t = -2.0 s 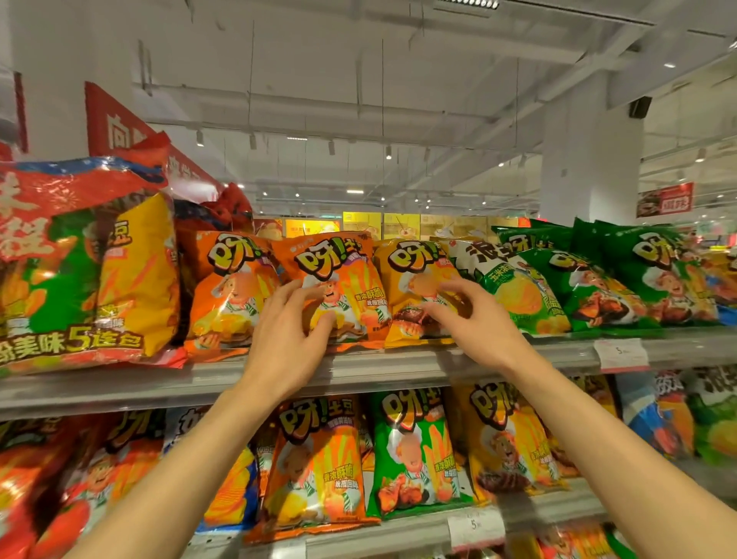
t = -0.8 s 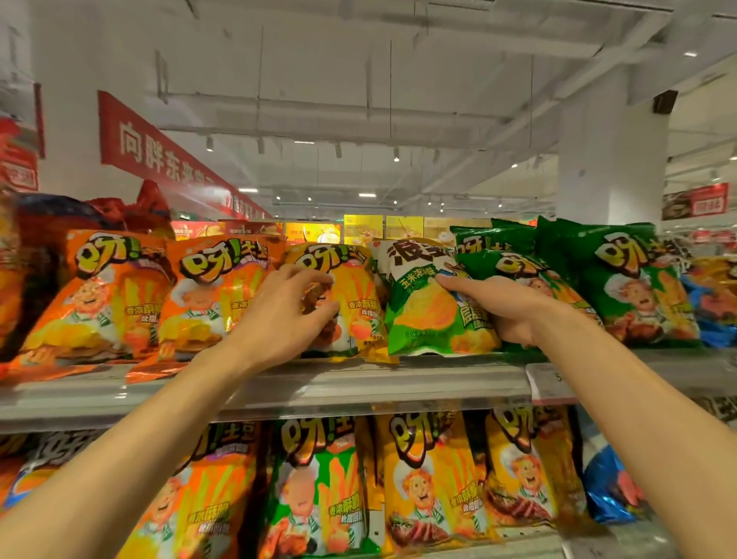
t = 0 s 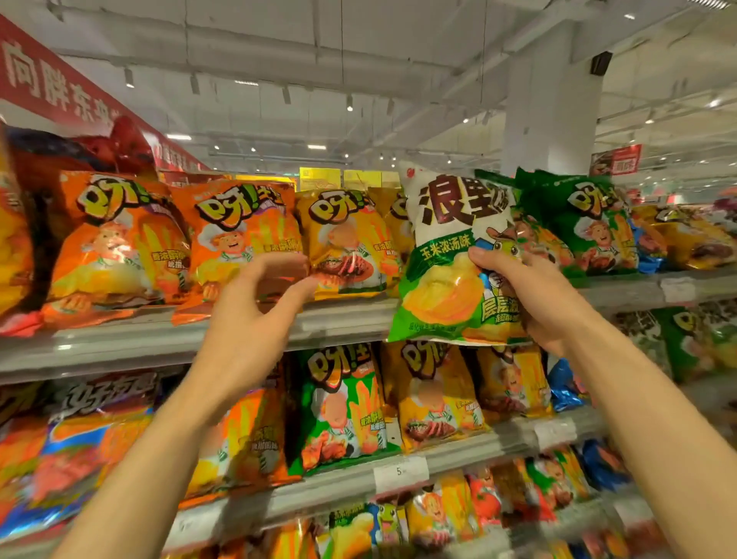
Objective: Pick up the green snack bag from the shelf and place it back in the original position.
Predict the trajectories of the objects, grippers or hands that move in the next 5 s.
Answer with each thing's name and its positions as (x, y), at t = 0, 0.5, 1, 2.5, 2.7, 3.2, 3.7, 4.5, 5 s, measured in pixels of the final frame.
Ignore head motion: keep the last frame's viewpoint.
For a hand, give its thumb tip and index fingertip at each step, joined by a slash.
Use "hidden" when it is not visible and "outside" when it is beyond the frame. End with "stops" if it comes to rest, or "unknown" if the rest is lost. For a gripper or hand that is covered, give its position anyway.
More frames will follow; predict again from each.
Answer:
green and white corn chip bag: (458, 259) (560, 437) outside outside outside outside outside (653, 238) (650, 239)
yellow potato stick bag: (685, 236) (685, 236) (685, 236) (685, 236) (685, 236) (696, 242) (702, 217) (686, 216) (701, 221)
left hand: (310, 274)/(310, 258) (400, 447)/(388, 422) (642, 459)/(617, 433) outside outside (729, 236)/(681, 261) (736, 224)/(693, 217) (721, 226)/(667, 212) (726, 239)/(688, 223)
right hand: (467, 257)/(468, 256) (569, 459)/(573, 427) outside outside outside outside outside (720, 225)/(694, 227) (735, 230)/(721, 225)

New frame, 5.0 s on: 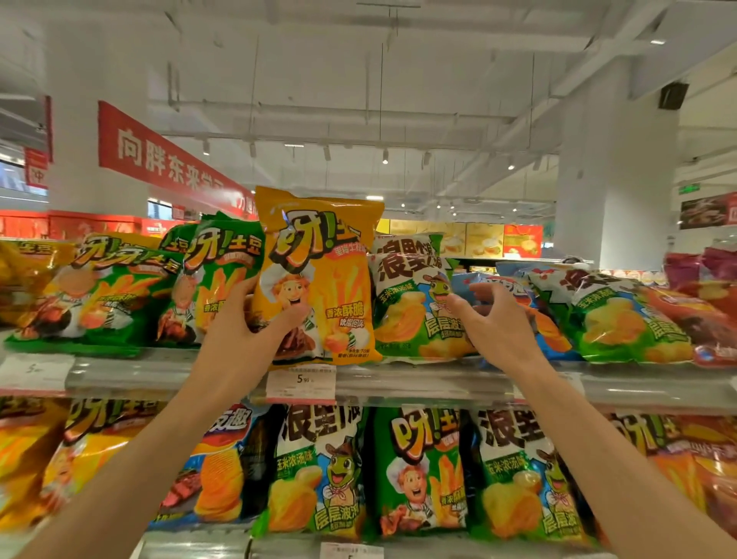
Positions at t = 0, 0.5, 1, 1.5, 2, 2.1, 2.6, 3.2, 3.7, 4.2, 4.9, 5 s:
green and white corn chip bag: (417, 300) (397, 282) stops
yellow potato stick bag: (317, 277) (308, 364) (93, 539) outside outside outside outside (23, 287) (16, 289) stops
left hand: (303, 304)/(274, 278) (301, 418)/(263, 371) outside outside outside outside outside outside outside outside outside/(1, 474) (27, 488)/(57, 469)
right hand: (448, 293)/(469, 285) (463, 413)/(462, 411) (344, 555)/(339, 554) outside outside outside (71, 291)/(124, 271) (47, 303)/(125, 267) (31, 304)/(109, 270) (52, 405)/(71, 402) (257, 541)/(261, 533) (311, 532)/(314, 523)

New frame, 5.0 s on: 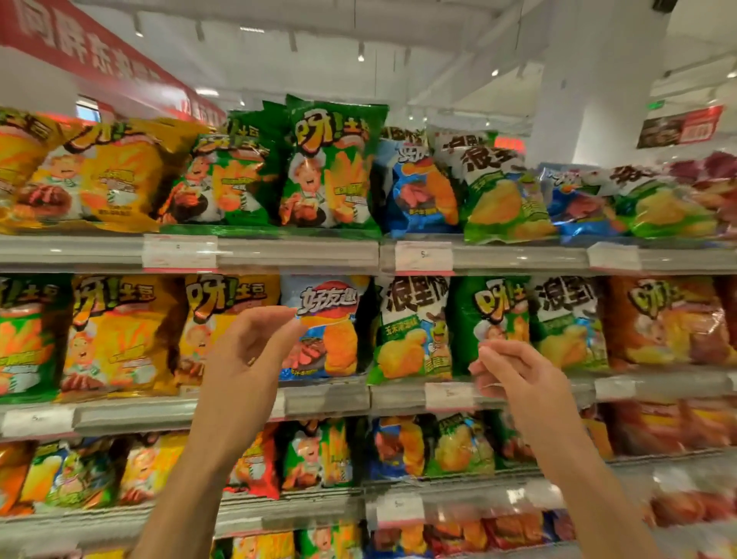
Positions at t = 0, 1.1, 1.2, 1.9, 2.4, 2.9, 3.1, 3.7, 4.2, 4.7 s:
green and white corn chip bag: (501, 194) (501, 194) (501, 194) (508, 188) (524, 182) (515, 163) (507, 151) (470, 150) (496, 160) (557, 155)
blue chip bag: (578, 204) (578, 204) (578, 204) (570, 208) (570, 203) (573, 181) (566, 179) (512, 201) (555, 203) (571, 206)
green and white corn chip bag: (656, 204) (656, 204) (656, 204) (656, 204) (656, 204) (656, 204) (656, 204) (656, 204) (656, 204) (642, 209)
left hand: (296, 322)/(297, 314) (502, 199)/(499, 195) (514, 193)/(502, 185) (523, 194)/(475, 168) (531, 185)/(492, 147) (522, 163)/(480, 125) (511, 150)/(472, 107) (475, 147)/(430, 100) (505, 156)/(460, 113) (563, 155)/(527, 115)
right hand: (484, 351)/(479, 349) (623, 229)/(619, 230) (620, 217)/(617, 216) (583, 182)/(574, 188) (575, 193)/(583, 187) (583, 176)/(587, 164) (571, 173)/(587, 163) (509, 187)/(520, 191) (550, 194)/(569, 192) (628, 167)/(628, 171)

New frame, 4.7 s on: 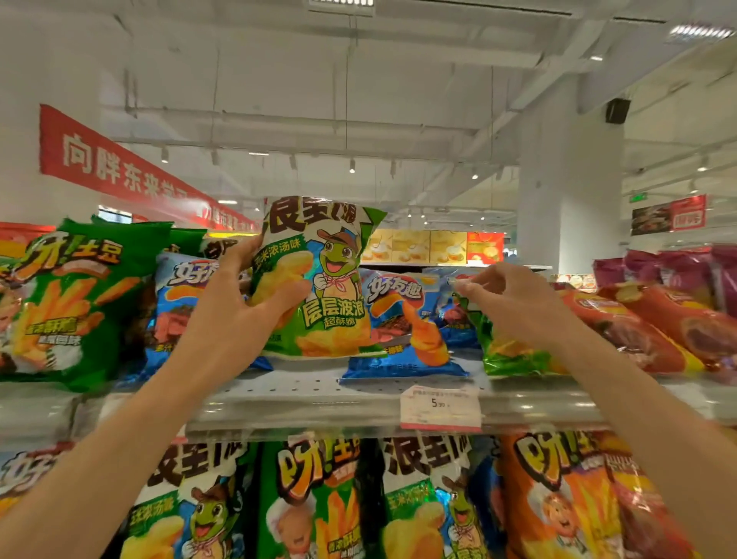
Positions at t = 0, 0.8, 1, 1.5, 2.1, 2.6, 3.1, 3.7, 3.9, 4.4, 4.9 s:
green and white corn chip bag: (317, 277) (373, 286) (355, 293) (344, 294) (343, 297) (282, 288) (176, 267) (124, 273) (122, 279) (84, 266) (33, 260)
green and white corn chip bag: (512, 328) (509, 325) (505, 324) (514, 327) (513, 315) (484, 275) (348, 267) (296, 318) (296, 319) (308, 310) (308, 310)
blue chip bag: (179, 311) (179, 311) (179, 311) (179, 311) (179, 311) (179, 311) (179, 311) (179, 311) (179, 311) (198, 318) (196, 311)
left hand: (306, 279)/(272, 231) (366, 290)/(325, 243) (352, 297)/(312, 248) (341, 299)/(304, 250) (337, 304)/(301, 257) (279, 294)/(230, 245) (169, 272)/(128, 230) (119, 278)/(75, 229) (115, 284)/(75, 233) (81, 278)/(36, 224) (31, 270)/outside
right hand: (456, 282)/(469, 285) (520, 303)/(544, 295) (523, 304)/(544, 296) (522, 307)/(534, 305) (526, 294)/(545, 290) (501, 251)/(521, 247) (362, 239)/(391, 224) (321, 301)/(337, 277) (314, 302)/(344, 281) (207, 295)/(233, 317) (202, 300)/(241, 297)

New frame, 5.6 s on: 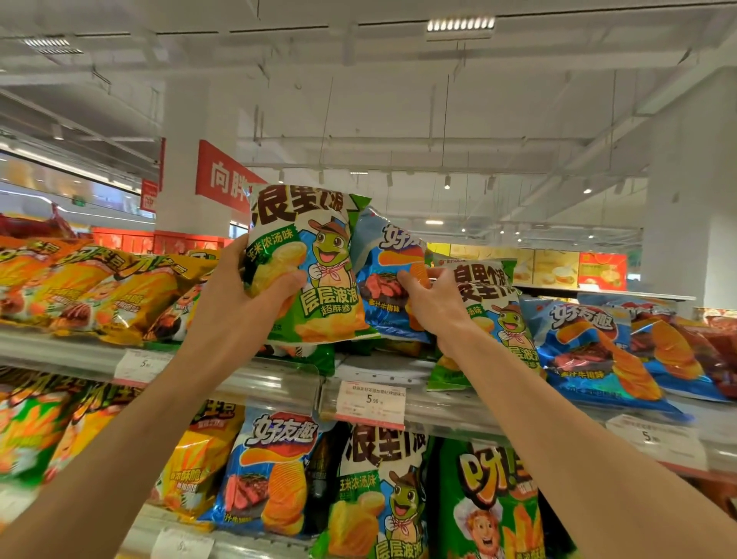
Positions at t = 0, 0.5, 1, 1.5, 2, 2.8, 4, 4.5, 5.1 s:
green and white corn chip bag: (305, 265) (324, 272) (398, 302) (396, 317) (398, 319) (388, 309) stops
blue chip bag: (391, 277) (446, 262) (560, 299) (560, 313) (570, 309) (706, 360) (697, 358) stops
left hand: (298, 270)/(263, 229) (322, 273)/(286, 239) (407, 308)/(383, 257) (397, 323)/(387, 283) (409, 325)/(395, 291) (625, 373)/(595, 330) (609, 374)/(598, 356) outside outside
right hand: (403, 268)/(422, 272) (459, 237)/(482, 235) (573, 278)/(595, 274) (571, 294)/(593, 288) (589, 289)/(605, 284) (730, 349)/outside outside outside outside

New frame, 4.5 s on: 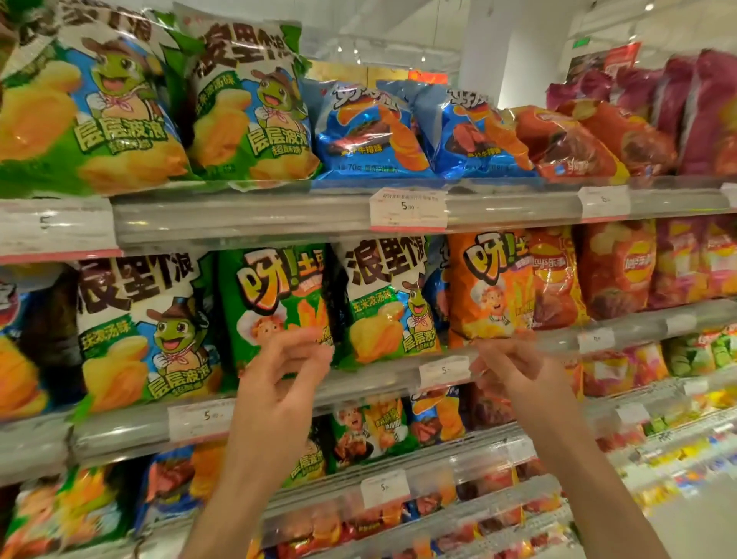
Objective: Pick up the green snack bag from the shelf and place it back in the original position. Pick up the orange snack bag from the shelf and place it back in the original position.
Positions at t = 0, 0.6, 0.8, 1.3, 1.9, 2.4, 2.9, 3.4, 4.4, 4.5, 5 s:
orange potato stick bag: (492, 286) (492, 286) (492, 286) (490, 290) (504, 293) (534, 324) (507, 370) (269, 500) outside outside outside
left hand: (327, 354)/(329, 337) (438, 367)/(427, 355) (472, 343)/(468, 332) (495, 295)/(461, 271) (498, 289)/(475, 264) (535, 332)/(504, 305) (429, 419)/(407, 395) outside unknown
right hand: (483, 346)/(476, 358) (559, 329)/(552, 337) (570, 324)/(566, 331) (527, 290)/(533, 302) (545, 266)/(530, 273) (564, 318)/(536, 312) (553, 380)/(511, 356) outside/(277, 492) outside unknown

